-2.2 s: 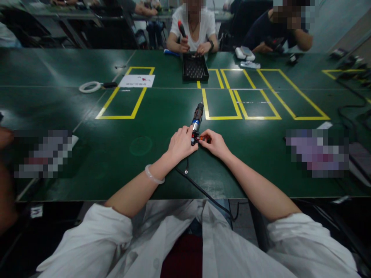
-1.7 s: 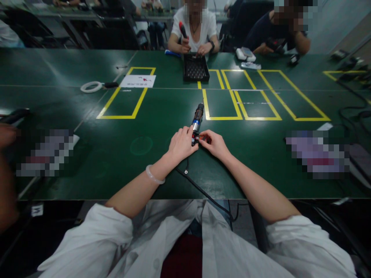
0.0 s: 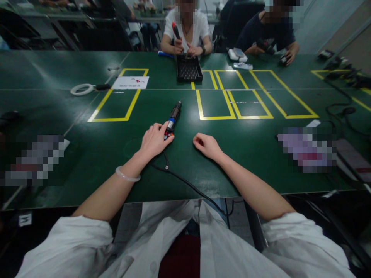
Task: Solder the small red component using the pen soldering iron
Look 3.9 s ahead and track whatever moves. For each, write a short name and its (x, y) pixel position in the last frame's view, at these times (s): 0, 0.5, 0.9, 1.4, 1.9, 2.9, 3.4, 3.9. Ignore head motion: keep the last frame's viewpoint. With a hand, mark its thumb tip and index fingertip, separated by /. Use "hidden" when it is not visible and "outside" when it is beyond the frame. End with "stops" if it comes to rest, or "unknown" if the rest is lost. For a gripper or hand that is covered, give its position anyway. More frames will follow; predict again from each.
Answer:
black and blue corded pen tool: (172, 121) (136, 116) (112, 114) (111, 112) (108, 114) stops
left hand: (173, 136)/(168, 123) (137, 130)/(130, 120) (116, 126)/(107, 121) (111, 123)/(102, 123) (177, 130)/(178, 128) (185, 133)/(185, 136) (188, 138)/(186, 137) (190, 139)/(188, 137)
right hand: (195, 143)/(194, 144) (193, 143)/(193, 144) (193, 142)/(192, 143) (192, 140)/(189, 140) (192, 134)/(191, 137) (187, 141)/(188, 138) (188, 140)/(189, 135) (190, 136)/(191, 138)

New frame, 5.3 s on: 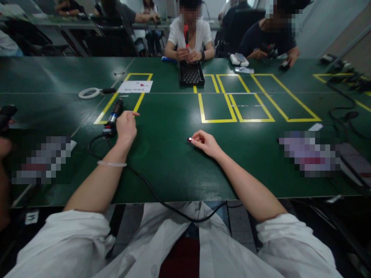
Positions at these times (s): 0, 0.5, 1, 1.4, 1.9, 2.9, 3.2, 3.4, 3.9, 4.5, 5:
black and blue corded pen tool: (115, 117) (115, 117) (115, 115) (149, 123) (184, 129) (182, 129) (181, 129) (182, 129) (166, 126) (111, 119) (109, 118)

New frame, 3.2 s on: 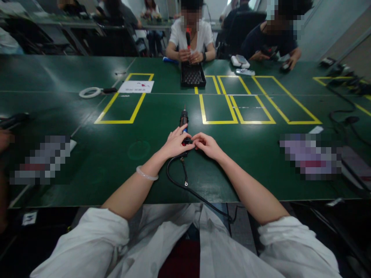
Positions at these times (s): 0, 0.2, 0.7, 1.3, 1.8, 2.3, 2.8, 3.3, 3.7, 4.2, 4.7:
black and blue corded pen tool: (183, 130) (184, 131) (168, 127) (112, 119) (110, 119) (113, 121) stops
left hand: (194, 146)/(191, 140) (193, 146)/(190, 143) (173, 144)/(171, 140) (119, 126)/(117, 123) (112, 128)/(105, 128) (194, 140)/(197, 132) (191, 138)/(194, 135) (193, 144)/(191, 144) (193, 145)/(191, 142) stops

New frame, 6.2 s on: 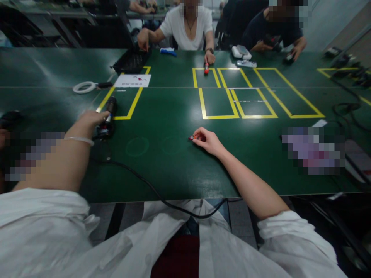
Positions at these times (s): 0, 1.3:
black and blue corded pen tool: (108, 117) (184, 127)
left hand: (110, 114)/(103, 119) (190, 126)/(182, 121)

